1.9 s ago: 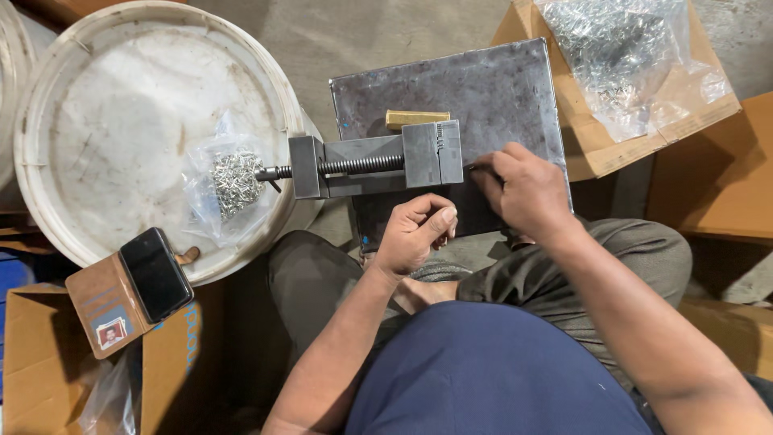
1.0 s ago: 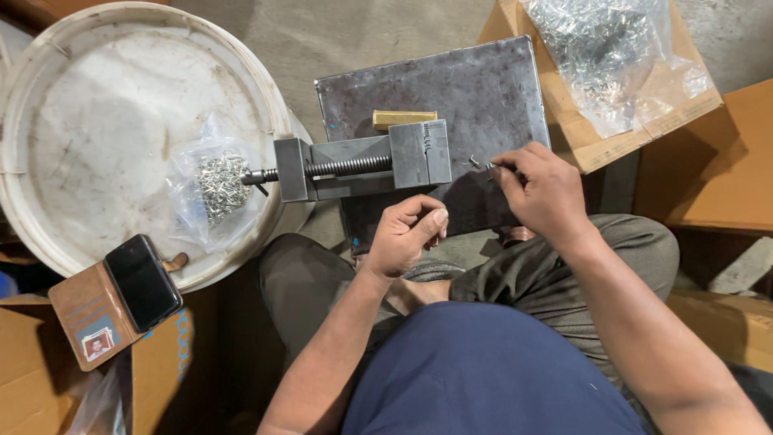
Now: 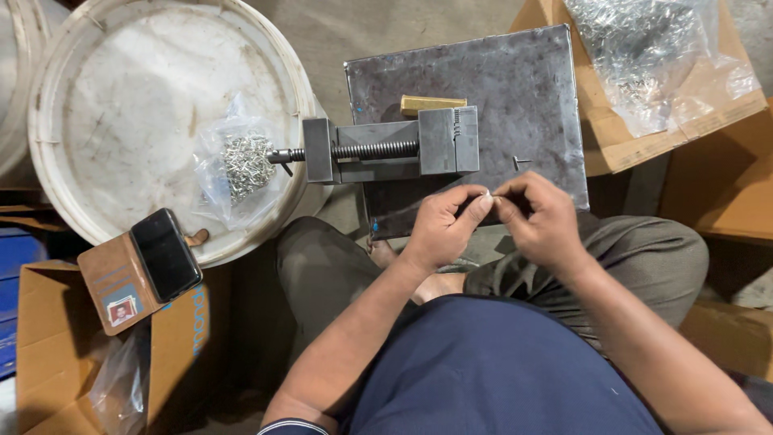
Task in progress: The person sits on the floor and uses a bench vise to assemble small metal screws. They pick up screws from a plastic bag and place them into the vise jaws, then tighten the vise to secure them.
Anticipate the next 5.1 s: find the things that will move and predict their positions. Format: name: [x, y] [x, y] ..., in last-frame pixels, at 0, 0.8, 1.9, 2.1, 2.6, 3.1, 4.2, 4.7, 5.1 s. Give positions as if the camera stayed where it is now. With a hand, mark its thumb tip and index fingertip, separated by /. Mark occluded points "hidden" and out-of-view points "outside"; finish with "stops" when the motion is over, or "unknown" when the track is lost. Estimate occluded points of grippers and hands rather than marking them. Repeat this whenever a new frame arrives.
small silver screw: [493, 196] [479, 205] [485, 206] [478, 209] [455, 175] [427, 132] [444, 210] [426, 115] [421, 118]
left hand: [488, 201]/[488, 195] [471, 203]/[477, 212] [474, 211]/[475, 225] [470, 211]/[473, 224] [437, 205]/[445, 213] [428, 208]/[438, 215] [432, 204]/[442, 214] [422, 199]/[433, 198] [421, 202]/[434, 199]
right hand: [498, 201]/[502, 194] [485, 210]/[489, 205] [490, 216]/[492, 194] [485, 216]/[489, 206] [469, 160]/[476, 152] [433, 136]/[434, 125] [446, 219]/[451, 210] [438, 120]/[440, 109] [431, 124]/[431, 113]

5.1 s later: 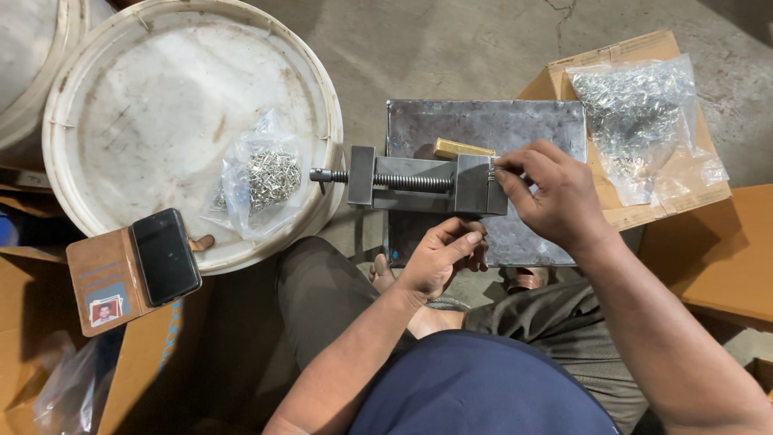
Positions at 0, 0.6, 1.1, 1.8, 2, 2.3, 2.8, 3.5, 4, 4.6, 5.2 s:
small silver screw: [540, 215] [540, 215] [531, 216] [519, 217] [510, 238] [503, 248] [492, 253] [491, 181] [489, 179] hidden hidden
left hand: [473, 235]/[482, 235] [483, 238]/[491, 236] [491, 243]/[498, 240] [493, 242]/[499, 238] [503, 244]/[506, 236] [505, 248]/[505, 259] [488, 242]/[487, 256] [483, 242]/[486, 242] [482, 242]/[485, 241] [486, 245]/[488, 244] [489, 246]/[491, 245]
right hand: [504, 175]/[504, 166] [553, 223]/[557, 216] [536, 225]/[546, 224] [532, 221]/[541, 220] [525, 246]/[527, 240] [515, 250]/[512, 253] [502, 261]/[499, 251] [502, 187]/[504, 178] [495, 187]/[497, 178] [548, 214]/[550, 206] [545, 214]/[547, 208]

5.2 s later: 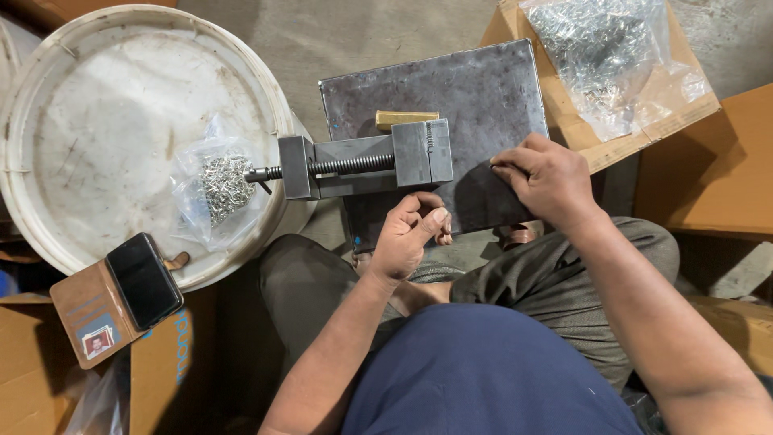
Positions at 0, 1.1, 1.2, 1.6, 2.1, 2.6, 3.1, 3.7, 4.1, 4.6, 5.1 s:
small silver screw: [493, 164] [490, 149] [492, 149] [479, 159] [448, 208] [445, 222] [423, 149] [419, 144] [417, 143] stops
left hand: [440, 213]/[445, 211] [437, 212]/[442, 210] [437, 212]/[440, 210] [438, 212]/[440, 207] [441, 216]/[449, 218] [434, 223]/[443, 231] [403, 215]/[406, 213] [397, 213]/[402, 211] stops
right hand: [497, 168]/[498, 161] [492, 155]/[498, 144] [494, 154]/[495, 144] [483, 165]/[485, 157] [454, 210]/[451, 212] [445, 230]/[445, 218] [425, 150]/[427, 145] [419, 147]/[421, 142] [418, 145]/[419, 140] [416, 144]/[419, 141] [412, 151]/[413, 143]

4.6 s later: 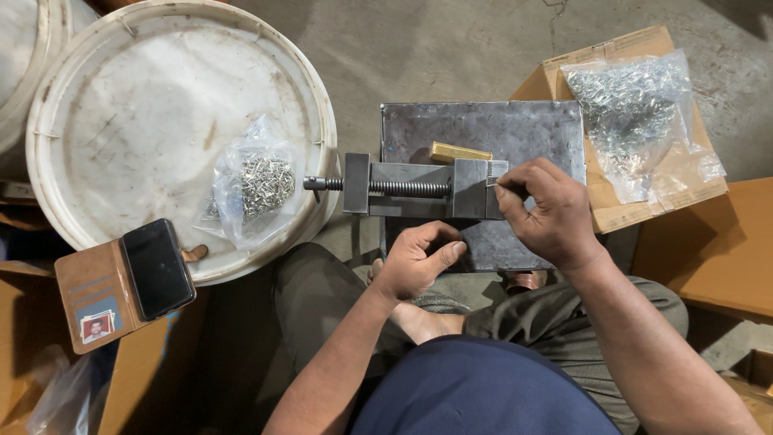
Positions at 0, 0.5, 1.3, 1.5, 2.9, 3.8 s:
left hand: [463, 248]/[465, 247] [464, 247]/[464, 247] [451, 247]/[446, 248] [449, 242]/[443, 242] [437, 241]/[430, 233] [488, 250]/[479, 246]
right hand: [502, 188]/[504, 186] [496, 194]/[499, 187] [693, 171]/[690, 160] [668, 155]/[668, 146] [723, 123]/[711, 123] [553, 183]/[556, 188]

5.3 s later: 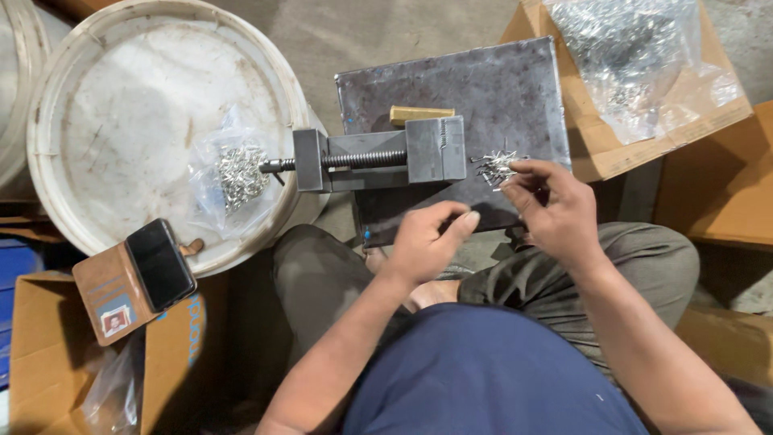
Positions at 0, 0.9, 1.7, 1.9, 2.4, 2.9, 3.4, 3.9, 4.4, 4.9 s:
small silver screw: hidden [464, 210] [441, 146] [441, 145] [442, 145] [441, 142] [441, 144] [440, 142] [440, 140] [438, 156]
left hand: [472, 220]/[468, 216] [455, 211]/[460, 215] [434, 216]/[435, 214] [432, 216]/[434, 213] [432, 216]/[433, 212] [432, 218]/[433, 214] [431, 216]/[432, 213] stops
right hand: [509, 188]/[517, 166] [466, 214]/[466, 207] [436, 149]/[439, 143] [433, 151]/[438, 143] [435, 150]/[438, 145] [435, 148]/[436, 142] [434, 149]/[437, 142] [435, 147]/[436, 139] [435, 145]/[436, 138] [429, 162]/[433, 153]

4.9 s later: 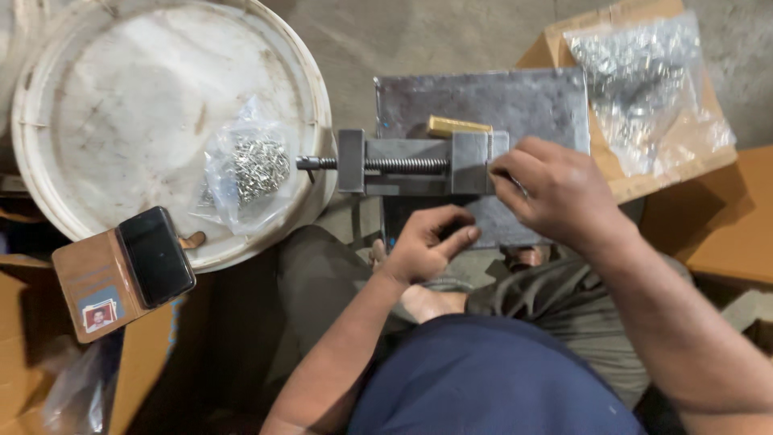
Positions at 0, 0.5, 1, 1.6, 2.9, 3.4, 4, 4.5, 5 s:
handful of silver screws: [529, 181] [529, 181] [533, 168] [544, 159] stops
small silver screw: hidden hidden hidden [540, 208] [498, 182] stops
small silver screw: hidden hidden hidden hidden hidden [532, 198] [530, 192] [519, 227] [502, 239]
left hand: [476, 233]/[474, 226] [486, 240]/[481, 233] [502, 241]/[493, 237] [527, 243]/[520, 225] [497, 238]/[497, 230] [497, 241]/[494, 232] [502, 242]/[498, 231] [519, 241]/[514, 213] [497, 239]/[494, 250]
right hand: [495, 179]/[499, 170] [563, 209]/[570, 197] [564, 174]/[569, 170] [572, 206]/[572, 191] [507, 187]/[512, 179] [539, 201]/[544, 191] [535, 200]/[542, 197] [538, 220]/[531, 230] [509, 244]/[504, 238]

